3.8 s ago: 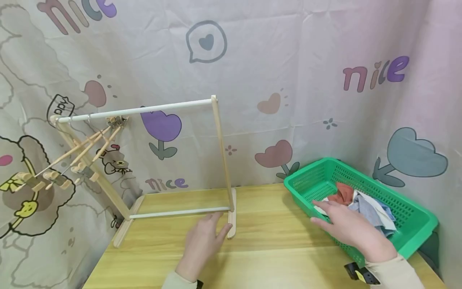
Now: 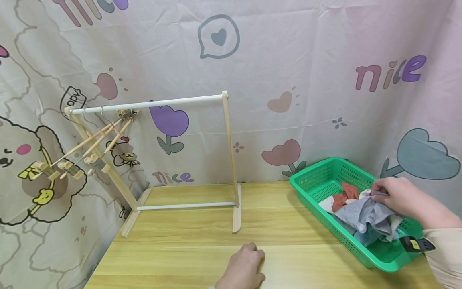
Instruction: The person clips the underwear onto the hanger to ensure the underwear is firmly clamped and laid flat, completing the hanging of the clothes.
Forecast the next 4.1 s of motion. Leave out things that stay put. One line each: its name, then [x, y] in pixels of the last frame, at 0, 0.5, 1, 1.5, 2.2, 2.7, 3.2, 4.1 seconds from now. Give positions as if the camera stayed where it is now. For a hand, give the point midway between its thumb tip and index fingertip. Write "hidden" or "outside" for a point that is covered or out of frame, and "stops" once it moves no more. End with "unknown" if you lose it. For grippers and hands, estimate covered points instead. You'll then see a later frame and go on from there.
gray underwear with white waistband: hidden [367, 213] [367, 204] [363, 196] [317, 202] [270, 238] [271, 256] [272, 258]
left hand: [258, 274] [260, 276] [260, 277] [260, 277] [248, 266] [233, 255] [236, 254] [249, 265]

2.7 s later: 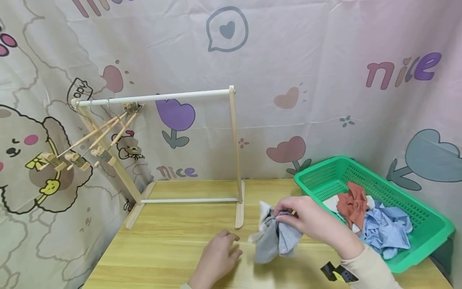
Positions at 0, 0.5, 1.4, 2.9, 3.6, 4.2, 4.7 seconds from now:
gray underwear with white waistband: [275, 235] [275, 254] [276, 256] [263, 252] [268, 243] [261, 226] [284, 230]
left hand: [236, 251] [239, 250] [252, 262] [213, 228] [220, 243] [214, 238] [251, 252]
right hand: [273, 221] [282, 242] [270, 236] [284, 233] [287, 212] [280, 181] [303, 162]

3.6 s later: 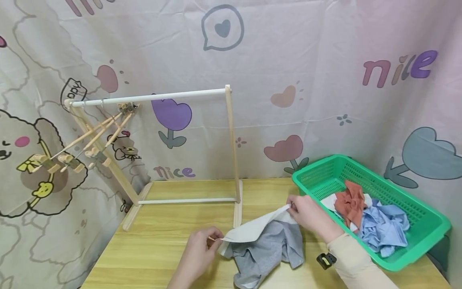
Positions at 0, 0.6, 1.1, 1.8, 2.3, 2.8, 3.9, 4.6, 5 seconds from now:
gray underwear with white waistband: [266, 243] [259, 226] [281, 230] [270, 244] [271, 244] [275, 248] [273, 251] [277, 249] [276, 248]
left hand: [217, 244] [211, 239] [249, 253] [223, 273] [239, 272] [269, 232] [265, 236] [268, 231] [265, 233]
right hand: [285, 211] [278, 180] [301, 161] [268, 201] [291, 229] [281, 225] [271, 226] [299, 219] [290, 226]

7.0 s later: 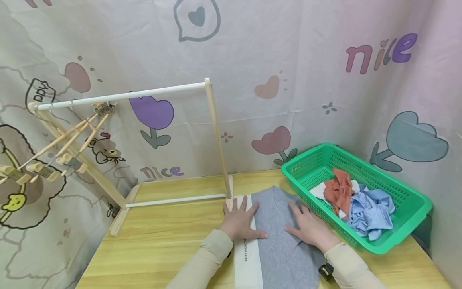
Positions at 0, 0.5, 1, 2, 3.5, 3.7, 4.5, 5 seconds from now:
left hand: [259, 220] [259, 219] [256, 215] [207, 191] [64, 148] stops
right hand: [284, 218] [276, 223] [276, 223] [254, 203] [218, 173] stops

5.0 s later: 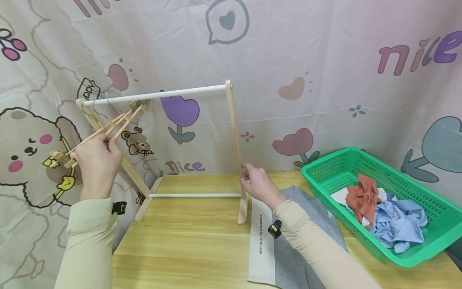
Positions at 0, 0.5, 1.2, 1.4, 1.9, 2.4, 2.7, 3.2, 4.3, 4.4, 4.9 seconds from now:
wooden clip hanger: [123, 128] [131, 124] [152, 151] [163, 163] [188, 191] [214, 213] [224, 222] [231, 224] [238, 235] [239, 236] [243, 235]
left hand: [105, 139] [106, 144] [123, 172] [132, 185] [157, 211] [187, 233] [200, 242] [214, 246] [224, 270] [226, 272] [237, 277]
right hand: [236, 173] [237, 174] [248, 181] [252, 184] [259, 192] [265, 199] [266, 202] [266, 207] [262, 234] [260, 239] [261, 243]

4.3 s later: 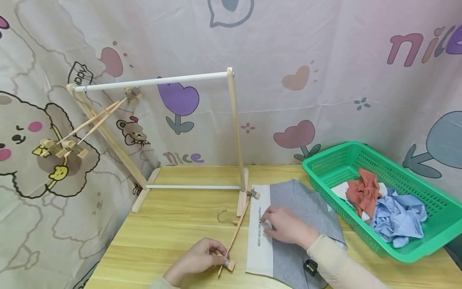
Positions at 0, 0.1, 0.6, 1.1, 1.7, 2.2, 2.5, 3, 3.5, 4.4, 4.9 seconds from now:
wooden clip hanger: [237, 229] [237, 229] [242, 229] [242, 230] [244, 230] [245, 229] [246, 230] [245, 230] [246, 228] [249, 226] [250, 226]
left hand: [223, 263] [225, 266] [235, 271] [237, 271] [239, 271] [235, 271] [234, 276] [233, 274] [235, 269] [240, 265] [243, 265]
right hand: [261, 228] [259, 233] [260, 237] [259, 250] [262, 276] [254, 279] [252, 276] [256, 270] [257, 273] stops

